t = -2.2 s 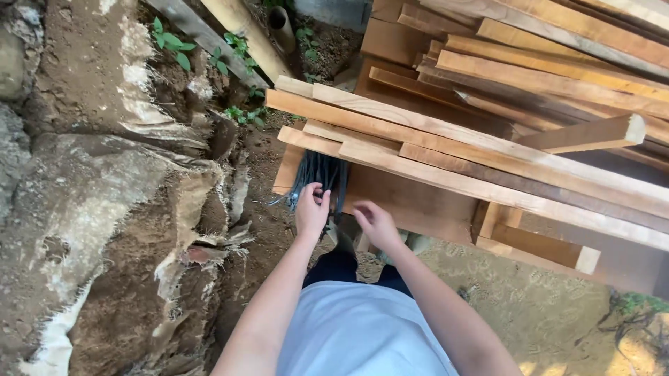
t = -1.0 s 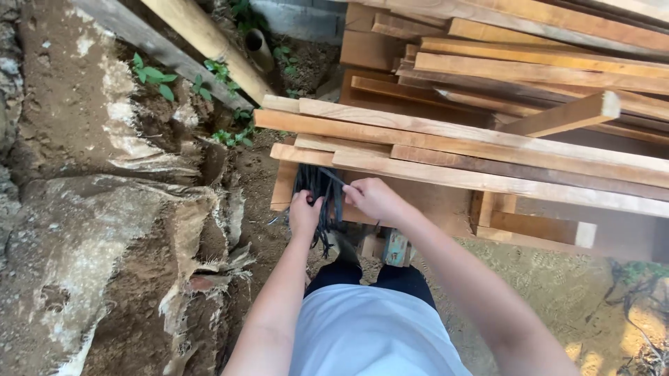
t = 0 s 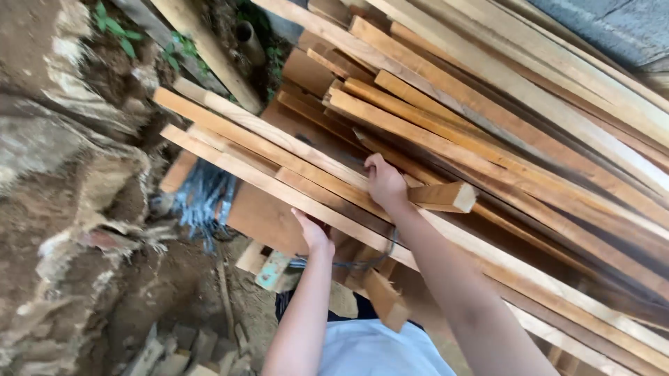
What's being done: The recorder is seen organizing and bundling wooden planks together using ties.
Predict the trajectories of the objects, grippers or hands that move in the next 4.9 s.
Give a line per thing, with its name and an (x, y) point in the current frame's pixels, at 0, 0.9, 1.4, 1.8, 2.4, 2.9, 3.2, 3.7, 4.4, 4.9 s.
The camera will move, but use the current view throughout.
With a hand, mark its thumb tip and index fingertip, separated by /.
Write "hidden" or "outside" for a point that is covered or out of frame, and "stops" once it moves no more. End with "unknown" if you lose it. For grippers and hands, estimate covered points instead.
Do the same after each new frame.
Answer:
dark grey plastic tie strip: (391, 247) (397, 228) (393, 233) (382, 242) (374, 254) (385, 269) (375, 243) (379, 248) (381, 224) (375, 201)
left hand: (291, 200)/(309, 206) (317, 217)/(336, 210) (340, 228)/(354, 227) (315, 242)/(330, 234) (345, 246)/(338, 258) (351, 262)/(343, 276) (363, 254)/(354, 267) (368, 254)/(362, 265) (367, 224)/(373, 233) (373, 214)/(373, 222)
right hand: (371, 170)/(368, 168) (357, 162)/(371, 172) (358, 164)/(377, 176) (375, 176)/(376, 184) (395, 222)/(390, 195) (396, 223)/(396, 217) (398, 223)/(383, 219) (388, 202)/(390, 205) (366, 216)/(358, 190) (376, 210)/(376, 207)

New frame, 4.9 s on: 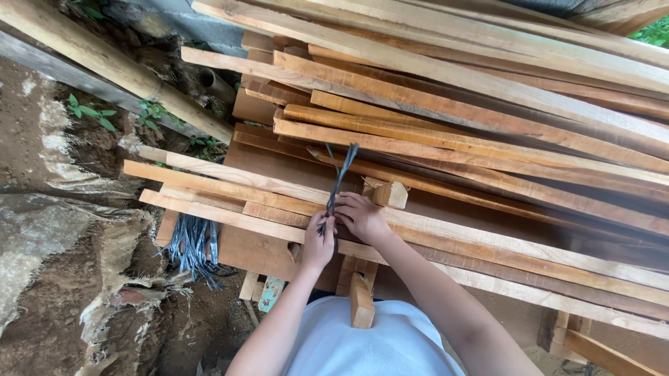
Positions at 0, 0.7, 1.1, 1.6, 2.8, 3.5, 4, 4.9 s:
left hand: (331, 218)/(336, 224) (341, 223)/(334, 231) (352, 187)/(344, 196) (335, 191)/(331, 186) (339, 189)/(337, 189) (321, 208)/(323, 210) (345, 204)/(346, 206) (342, 200)/(342, 204)
right hand: (336, 212)/(335, 210) (338, 198)/(338, 199) (344, 204)/(342, 208) (343, 201)/(351, 211) (343, 202)/(345, 208) (343, 194)/(349, 204) (347, 192)/(348, 199) (350, 203)/(345, 200)

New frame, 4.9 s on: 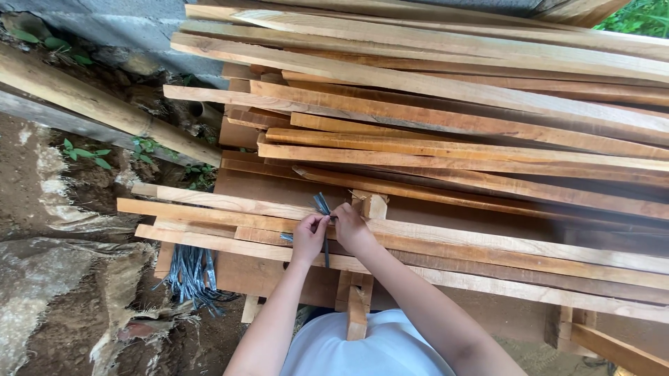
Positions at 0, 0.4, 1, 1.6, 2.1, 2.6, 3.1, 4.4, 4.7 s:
dark grey plastic tie strip: (327, 222) (327, 224) (330, 221) (331, 219) (333, 225) (327, 236) (327, 239) (335, 228) (330, 243)
left hand: (329, 218)/(329, 222) (328, 217)/(329, 219) (330, 224)/(330, 226) (329, 233)/(331, 249) (330, 235)/(328, 255) (316, 209)/(334, 216) (327, 213)/(326, 224) (334, 220)/(330, 233) (334, 216)/(336, 234)
right hand: (338, 219)/(332, 217) (335, 223)/(331, 217) (337, 193)/(327, 205) (333, 202)/(338, 203) (333, 197)/(339, 199) (331, 194)/(336, 198) (331, 187)/(333, 195) (332, 195)/(336, 200) (333, 194)/(335, 200)

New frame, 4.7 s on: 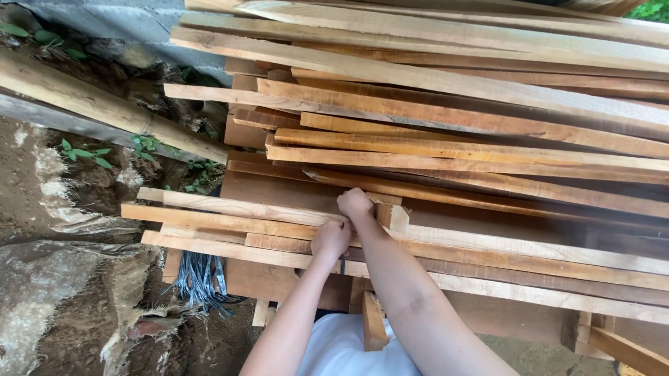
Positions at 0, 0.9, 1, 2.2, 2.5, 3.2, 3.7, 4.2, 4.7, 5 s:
dark grey plastic tie strip: (344, 249) (347, 227) (347, 228) (344, 245) (347, 238) (348, 227) (350, 222) (351, 216) (351, 223) (350, 224)
left hand: (350, 224)/(352, 242) (347, 223)/(349, 241) (347, 221)/(348, 241) (344, 225)/(347, 238) (344, 222)/(348, 237) (314, 209)/(320, 224) (340, 167)/(342, 177) (350, 164)/(350, 176) (336, 209)/(340, 208) (335, 214)/(337, 213)
right hand: (345, 196)/(347, 202) (351, 200)/(345, 215) (351, 201)/(345, 217) (348, 198)/(351, 202) (347, 195)/(350, 202) (350, 194)/(346, 198) (348, 198)/(346, 201) (349, 199)/(343, 207) stops

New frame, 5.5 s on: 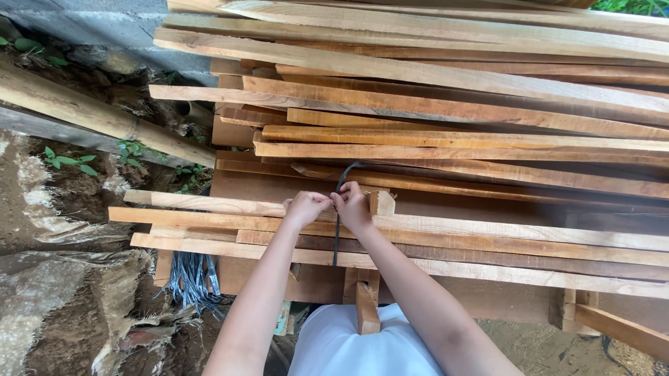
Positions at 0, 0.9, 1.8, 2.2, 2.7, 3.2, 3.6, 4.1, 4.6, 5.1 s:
dark grey plastic tie strip: (338, 217) (336, 215) (337, 217) (338, 217) (335, 216) (337, 211) (339, 216) (340, 219) (336, 213) (326, 211)
left hand: (330, 203)/(330, 201) (330, 203)/(331, 203) (333, 210)/(335, 197) (339, 194)/(337, 199) (333, 181)/(335, 191) (335, 176)/(336, 183) (329, 185)/(326, 184) (339, 201)/(336, 209) (338, 200)/(333, 192) (339, 249)/(324, 218)
right hand: (335, 194)/(342, 190) (336, 210)/(339, 213) (343, 203)/(342, 200) (340, 202)/(342, 201) (343, 225)/(345, 224) (340, 216)/(347, 203) (339, 180)/(334, 188) (341, 171)/(335, 176) (326, 192)/(334, 167) (327, 260)/(337, 218)

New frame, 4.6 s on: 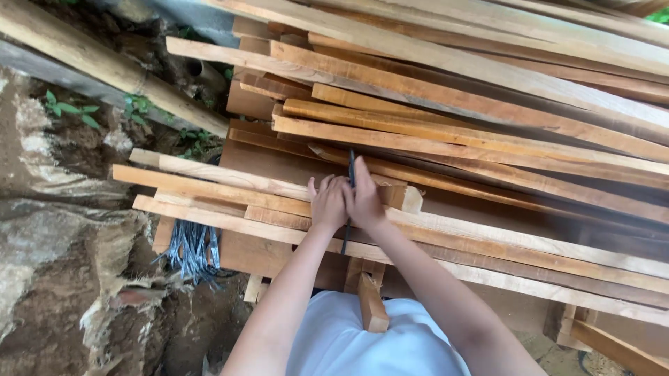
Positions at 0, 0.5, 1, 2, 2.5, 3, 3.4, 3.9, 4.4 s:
dark grey plastic tie strip: hidden hidden hidden hidden hidden hidden (194, 242) (228, 225) (332, 239)
left hand: (352, 191)/(348, 182) (348, 240)/(335, 207) (346, 244)/(335, 215) (330, 277)/(322, 243) (214, 270)/(218, 265) (190, 242)/(186, 241) (195, 254)/(196, 250) (193, 254)/(194, 256) (333, 263)/(328, 249)
right hand: (344, 181)/(355, 157) (335, 250)/(350, 209) (339, 252)/(355, 207) (343, 242)/(352, 193) (243, 258)/(266, 237) (208, 243)/(217, 239) (186, 229)/(203, 226) (230, 229)/(230, 234) (375, 251)/(371, 254)

